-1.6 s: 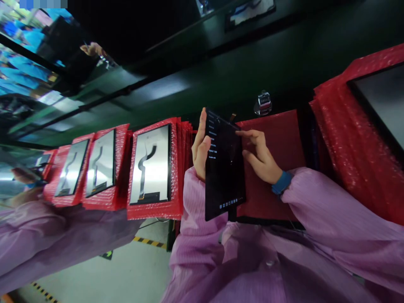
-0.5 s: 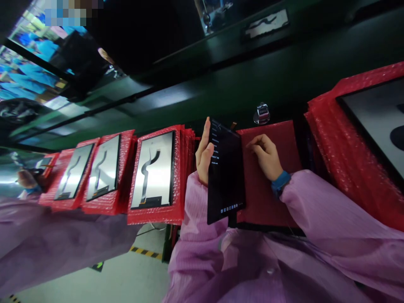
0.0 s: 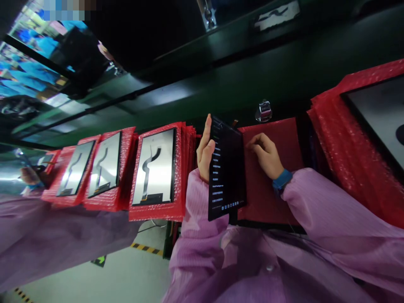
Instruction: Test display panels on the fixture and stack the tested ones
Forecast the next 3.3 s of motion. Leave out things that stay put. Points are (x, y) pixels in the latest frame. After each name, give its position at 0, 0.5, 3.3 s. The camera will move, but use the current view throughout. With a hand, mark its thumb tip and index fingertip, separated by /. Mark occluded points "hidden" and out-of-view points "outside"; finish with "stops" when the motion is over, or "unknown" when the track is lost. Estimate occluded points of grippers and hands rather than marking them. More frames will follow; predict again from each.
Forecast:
right hand: (252, 147)/(251, 146) (246, 153)/(243, 139) (256, 143)/(256, 142)

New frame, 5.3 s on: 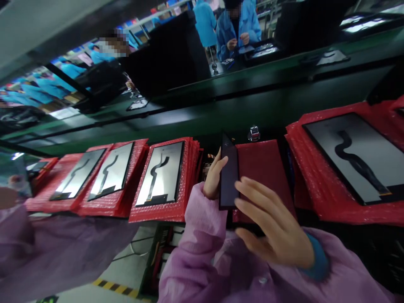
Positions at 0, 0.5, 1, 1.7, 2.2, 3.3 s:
black-framed display panel: hidden (228, 173) (219, 163) (231, 157) (234, 159) (241, 161)

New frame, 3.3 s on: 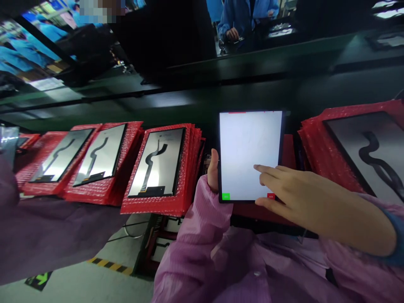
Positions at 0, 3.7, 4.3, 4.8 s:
black-framed display panel: (251, 157) (253, 160) (249, 166) (262, 171)
left hand: (213, 149)/(245, 146) (222, 148)/(245, 151) (233, 147)/(253, 152) (265, 156)/(267, 143)
right hand: (258, 198)/(259, 187) (297, 138)/(296, 143) (262, 130)/(260, 114) (254, 130)/(256, 121)

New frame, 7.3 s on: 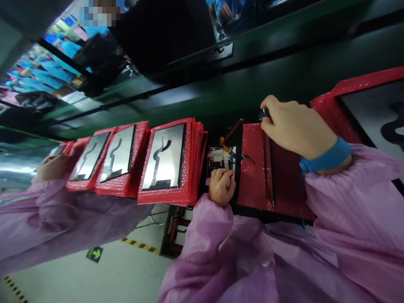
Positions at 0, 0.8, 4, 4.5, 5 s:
black-framed display panel: (270, 164) (261, 163) hidden hidden (263, 160)
left hand: (232, 176)/(235, 173) (234, 173)/(233, 164) unknown
right hand: (256, 119)/(258, 110) (253, 125)/(253, 116) (276, 168)/(275, 151) (271, 135)/(259, 119) (265, 129)/(248, 123)

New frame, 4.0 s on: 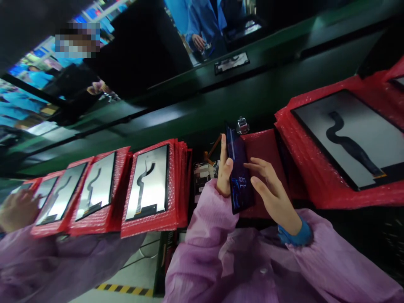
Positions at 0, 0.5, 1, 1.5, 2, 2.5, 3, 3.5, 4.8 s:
black-framed display panel: hidden hidden (242, 170) (242, 171) (244, 170) (274, 165) (256, 167) (252, 166) (252, 166)
right hand: (251, 177)/(249, 162) (238, 151)/(228, 138) (235, 145)/(223, 140) (234, 147)/(225, 136) (236, 147)/(227, 136) (273, 152)/(277, 132) (264, 159)/(267, 144) (225, 170)/(222, 168) (224, 169)/(229, 173)

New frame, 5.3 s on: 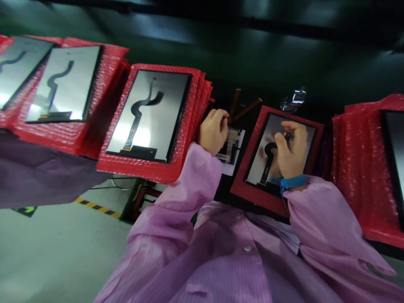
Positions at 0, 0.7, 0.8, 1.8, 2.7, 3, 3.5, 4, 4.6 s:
amber ribbon cable: (247, 109) (247, 109) (247, 109) (238, 115) (248, 108) (246, 108) (242, 112) (241, 112) (234, 102)
left hand: (225, 117)/(227, 117) (227, 127)/(227, 127) (226, 127)/(228, 127) (225, 132)/(227, 120) (232, 120)/(231, 120) (231, 119)/(231, 116) (231, 120)/(231, 118) (231, 119)/(234, 114) (235, 106)/(233, 98)
right hand: (278, 135)/(280, 127) (274, 152)/(275, 145) (264, 180)/(262, 165) (244, 114)/(242, 106) (239, 118)/(239, 119) (243, 111)/(243, 113) (243, 109)/(246, 94) (242, 116)/(246, 97) (241, 95)/(237, 108)

